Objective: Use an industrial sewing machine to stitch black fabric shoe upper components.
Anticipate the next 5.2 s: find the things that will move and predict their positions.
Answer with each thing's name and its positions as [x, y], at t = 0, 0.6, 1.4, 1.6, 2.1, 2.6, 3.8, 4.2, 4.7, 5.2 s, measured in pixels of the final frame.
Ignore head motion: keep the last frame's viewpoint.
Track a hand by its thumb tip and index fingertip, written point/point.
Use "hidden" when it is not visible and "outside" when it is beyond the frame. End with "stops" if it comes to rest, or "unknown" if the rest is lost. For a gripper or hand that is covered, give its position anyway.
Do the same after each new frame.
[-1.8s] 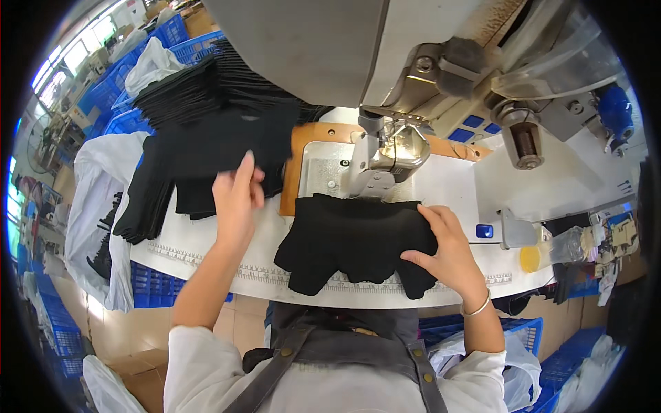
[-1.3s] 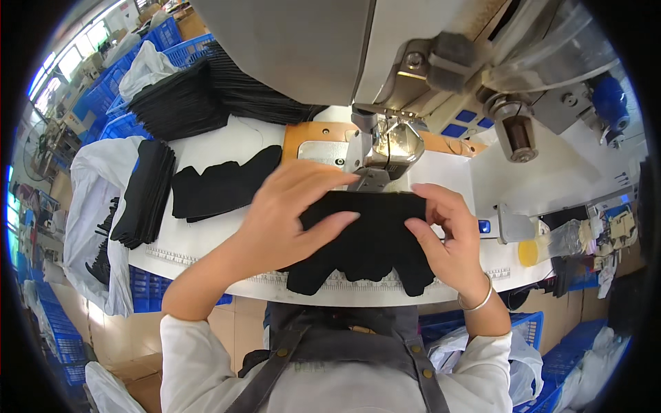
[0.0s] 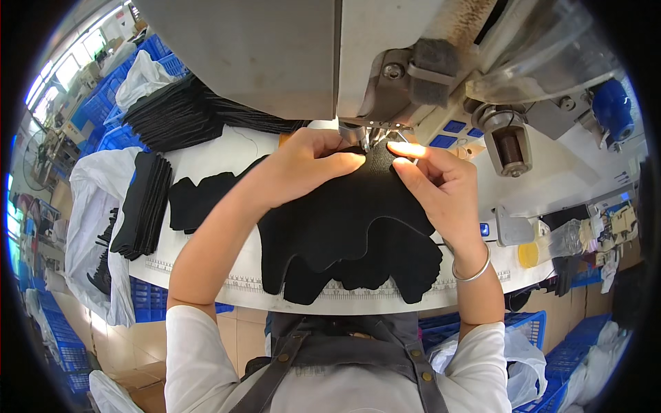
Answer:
black fabric shoe upper piece: [336, 212] [335, 212] [364, 208] [365, 199] [368, 180] [383, 169] [317, 126] [253, 118] hidden hidden
black fabric shoe upper piece: [377, 263] [377, 263] [377, 263] [377, 263] [377, 263] [377, 263] [377, 263] [377, 263] [352, 253] [329, 215]
left hand: [355, 162]/[359, 164] [345, 178]/[351, 166] [343, 196]/[342, 202] [343, 190]/[341, 197] [346, 159]/[332, 173] [351, 153]/[350, 160] [349, 132]/[350, 153] [296, 127]/[301, 153] [296, 212]/[293, 208] [357, 154]/[352, 170]
right hand: [402, 167]/[398, 151] [418, 195]/[425, 169] [390, 261]/[390, 218] [394, 247]/[393, 206] [401, 210]/[397, 176] [421, 156]/[417, 148] [423, 119]/[416, 110] [405, 245]/[413, 209] [411, 233]/[411, 210] [400, 165]/[397, 159]

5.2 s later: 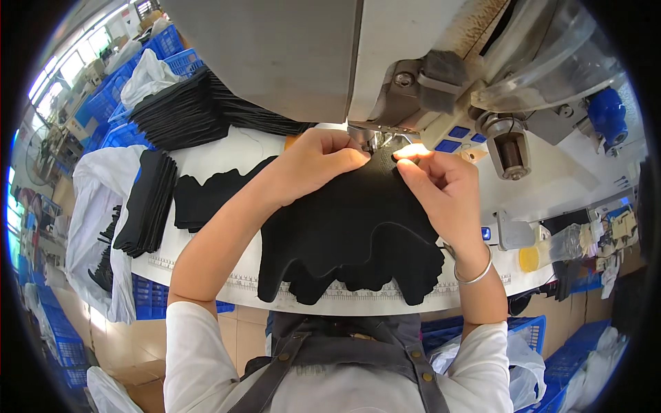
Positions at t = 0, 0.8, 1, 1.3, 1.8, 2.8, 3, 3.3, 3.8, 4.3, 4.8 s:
black fabric shoe upper piece: [336, 215] [343, 211] [338, 209] [341, 211] [362, 216] [379, 184] [384, 177] [392, 172] [391, 154] [333, 128] [319, 127]
left hand: [363, 157]/[358, 173] [358, 158]/[354, 167] [345, 179]/[346, 178] [347, 180]/[357, 169] [358, 166]/[364, 170] [356, 158]/[358, 165] [356, 150]/[360, 160] [352, 149]/[355, 158] [353, 150]/[354, 158] [351, 134]/[352, 153] [350, 131]/[352, 153]
right hand: [405, 168]/[401, 163] [404, 161]/[432, 188] [407, 167]/[421, 176] [420, 187]/[430, 164] [398, 256]/[415, 208] [404, 215]/[405, 175] [411, 196]/[409, 163] [423, 165]/[417, 145] [431, 127]/[426, 126] [419, 107]/[413, 96] [419, 229]/[424, 201]

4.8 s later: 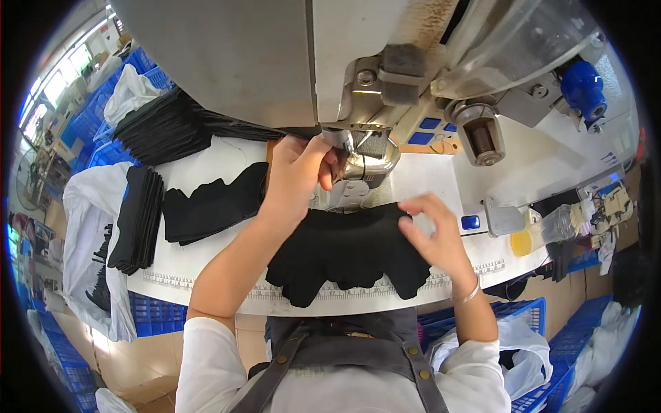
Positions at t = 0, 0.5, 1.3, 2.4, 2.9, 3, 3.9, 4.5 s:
black fabric shoe upper piece: [351, 248] [344, 250] [322, 216] [312, 210] [337, 219] [340, 215] [355, 189] [369, 174]
left hand: [327, 132]/[332, 153] [222, 215]/[238, 244] [348, 162]/[341, 176] [316, 194]/[326, 179] [337, 180]/[342, 180] [338, 174]/[343, 180] [328, 169]/[318, 186] [331, 154]/[335, 162]
right hand: [405, 223]/[408, 195] [407, 260]/[419, 237] [386, 165]/[383, 159] [388, 166]/[399, 148] [403, 223]/[406, 194] [387, 250]/[394, 209] [383, 226]/[380, 184] [405, 169]/[396, 152]

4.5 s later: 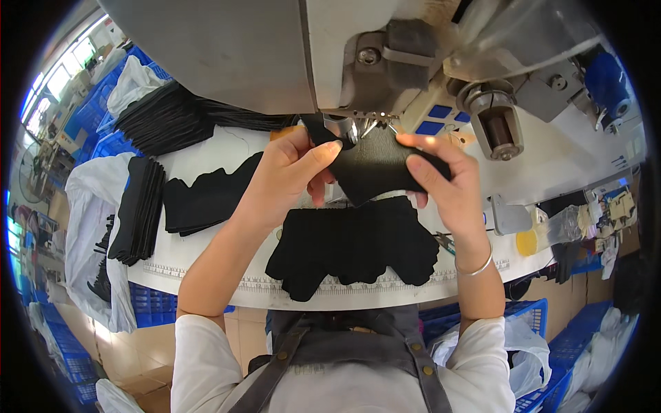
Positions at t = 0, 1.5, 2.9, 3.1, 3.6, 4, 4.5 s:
black fabric shoe upper piece: [374, 165] [254, 113] hidden hidden hidden hidden hidden
black fabric shoe upper piece: [351, 243] [351, 243] [328, 207] [328, 203] [313, 206] [324, 205] [340, 210]
left hand: [335, 144]/[339, 152] [308, 109]/[313, 127] [350, 152]/[343, 167] [351, 148]/[351, 161] [330, 175]/[331, 172] [330, 173]/[337, 167] [343, 160]/[348, 164]
right hand: [412, 161]/[403, 143] [402, 239]/[411, 210] [396, 166]/[388, 145] [396, 162]/[388, 143] [396, 162]/[391, 141] [410, 166]/[418, 146] [397, 242]/[401, 207]

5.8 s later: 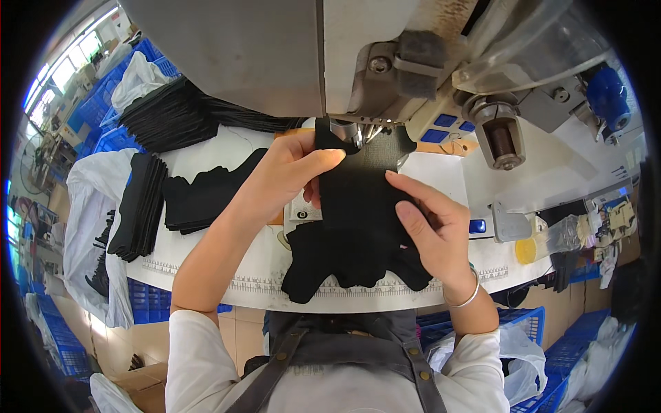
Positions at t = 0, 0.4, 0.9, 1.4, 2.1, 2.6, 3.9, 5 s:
black fabric shoe upper piece: [364, 176] [377, 171] [374, 151] [310, 125] [214, 135] hidden hidden hidden
black fabric shoe upper piece: [356, 254] [356, 254] [356, 254] [356, 254] [356, 254] [352, 249] [332, 208] [347, 212]
left hand: [339, 152]/[337, 165] [341, 147]/[342, 155] [340, 142]/[343, 151] [343, 125]/[343, 140] [242, 146]/[254, 164] [291, 219]/[289, 219] [354, 152]/[358, 158] [344, 165]/[351, 169]
right hand: [400, 208]/[393, 179] [416, 168]/[408, 153] [422, 119]/[415, 113] [414, 101]/[406, 87] [399, 238]/[408, 199] [409, 233]/[421, 197] [394, 159]/[390, 148] [373, 270]/[382, 222]

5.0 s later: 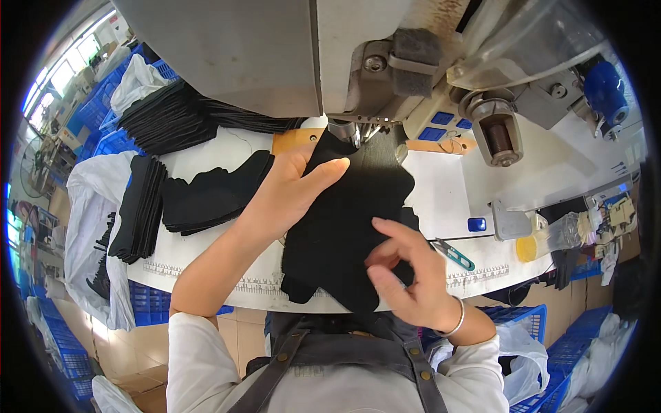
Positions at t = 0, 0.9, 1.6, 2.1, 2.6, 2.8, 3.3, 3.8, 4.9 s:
black fabric shoe upper piece: [346, 212] [360, 188] [377, 171] [371, 150] [306, 124] [307, 124] [223, 136] hidden hidden
black fabric shoe upper piece: [357, 250] [357, 250] [357, 250] [357, 250] [357, 250] [357, 250] [357, 250] [361, 251] [328, 206]
left hand: [343, 165]/[350, 169] [331, 176]/[334, 183] [341, 147]/[344, 160] [338, 142]/[340, 152] [339, 126]/[343, 149] [337, 129]/[340, 153] [249, 149]/[264, 179] [341, 229]/[337, 218] [352, 148]/[353, 162]
right hand: [373, 270]/[381, 221] [394, 233]/[390, 193] [420, 166]/[410, 150] [425, 120]/[416, 112] [417, 101]/[405, 91] [422, 101]/[410, 93] [409, 229]/[415, 197] [406, 235]/[417, 217] [389, 158]/[386, 149]

